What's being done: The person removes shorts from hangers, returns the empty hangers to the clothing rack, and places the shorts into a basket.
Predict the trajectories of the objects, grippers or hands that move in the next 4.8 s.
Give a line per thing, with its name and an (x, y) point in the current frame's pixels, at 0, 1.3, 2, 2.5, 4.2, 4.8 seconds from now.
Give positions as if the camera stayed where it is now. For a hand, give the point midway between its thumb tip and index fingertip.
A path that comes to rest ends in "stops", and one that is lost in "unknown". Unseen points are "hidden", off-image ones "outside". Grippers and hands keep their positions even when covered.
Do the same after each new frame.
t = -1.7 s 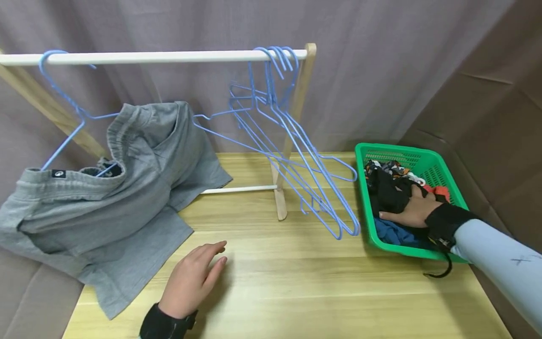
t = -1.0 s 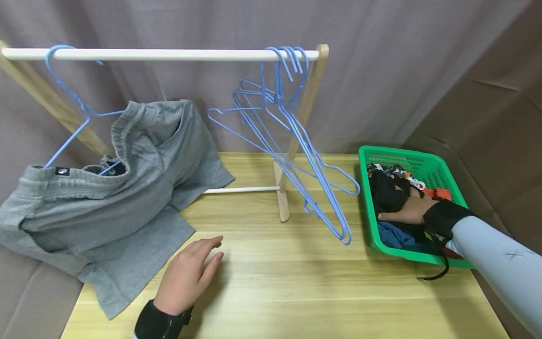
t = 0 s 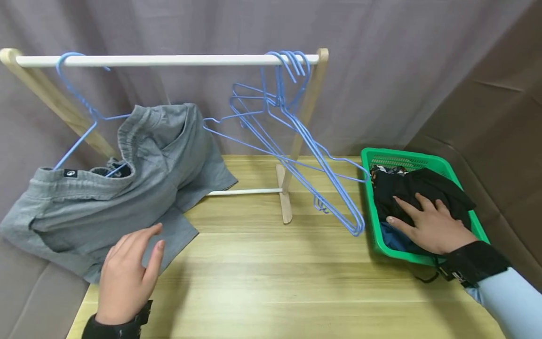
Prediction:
black shorts: (422, 196) (429, 207) stops
left hand: (171, 232) (39, 195) (66, 193) (56, 198) unknown
right hand: (400, 205) (358, 252) (333, 266) (330, 271) (319, 242) (319, 228)

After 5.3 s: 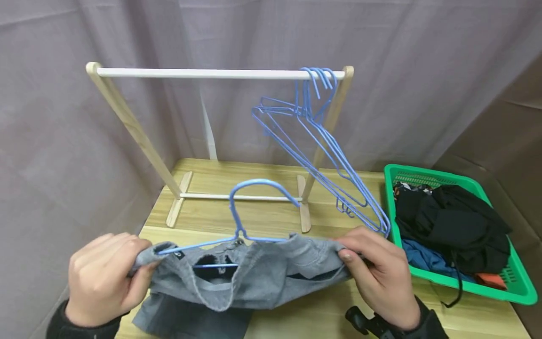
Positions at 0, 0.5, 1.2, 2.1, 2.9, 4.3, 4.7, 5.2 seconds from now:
gray shorts: (246, 281) (254, 277) (264, 277) (268, 273) (260, 282) (260, 286) (256, 281) (260, 281)
blue wire hanger: (241, 250) (245, 245) (243, 246) (220, 236) (232, 234) (295, 253) (356, 232) (338, 208)
left hand: (163, 254) (211, 237) (235, 237) (221, 233) (227, 233) (235, 244) (215, 238) (220, 249)
right hand: (345, 246) (340, 252) (356, 251) (389, 253) (342, 269) (396, 262) (455, 262) (445, 250)

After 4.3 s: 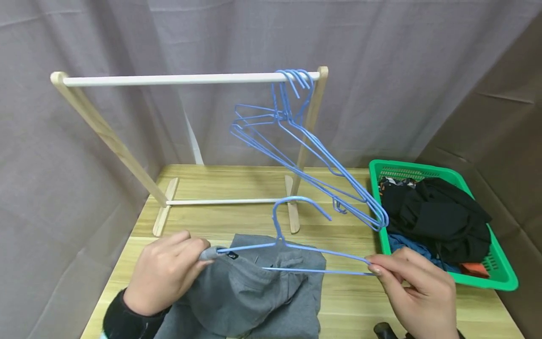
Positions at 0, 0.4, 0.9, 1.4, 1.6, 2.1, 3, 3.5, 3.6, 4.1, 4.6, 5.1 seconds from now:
gray shorts: (246, 294) (241, 289) (246, 288) (237, 293) (240, 293) (240, 292) (236, 290) (238, 287) (236, 289) (232, 290) (235, 290) (239, 285)
blue wire hanger: (282, 256) (343, 230) (324, 208) (277, 182) (253, 179) (248, 148) (261, 145) (266, 149) stops
left hand: (217, 252) (198, 247) (205, 258) (216, 262) (227, 266) (228, 270) (223, 268) (219, 268) (217, 269) (210, 278) (186, 280) (194, 277)
right hand: (379, 261) (437, 256) (426, 246) (362, 229) (330, 218) (308, 173) (316, 180) (328, 237) (311, 242) (282, 262) (295, 260) (307, 251)

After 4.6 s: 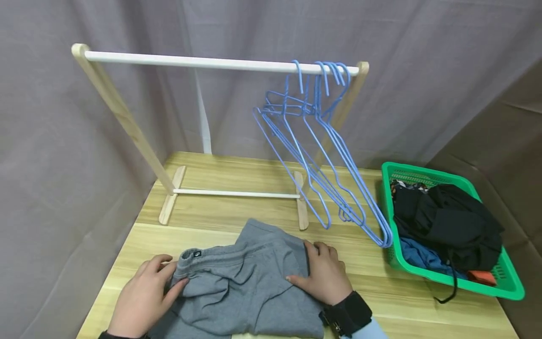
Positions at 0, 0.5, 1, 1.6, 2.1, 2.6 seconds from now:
gray shorts: (244, 284) (249, 280) (262, 272) (252, 270) (260, 259) (330, 251)
left hand: (195, 272) (202, 270) (230, 265) (224, 267) (225, 268) (230, 265)
right hand: (304, 258) (317, 250) (304, 257) (253, 280) (280, 255) (356, 249)

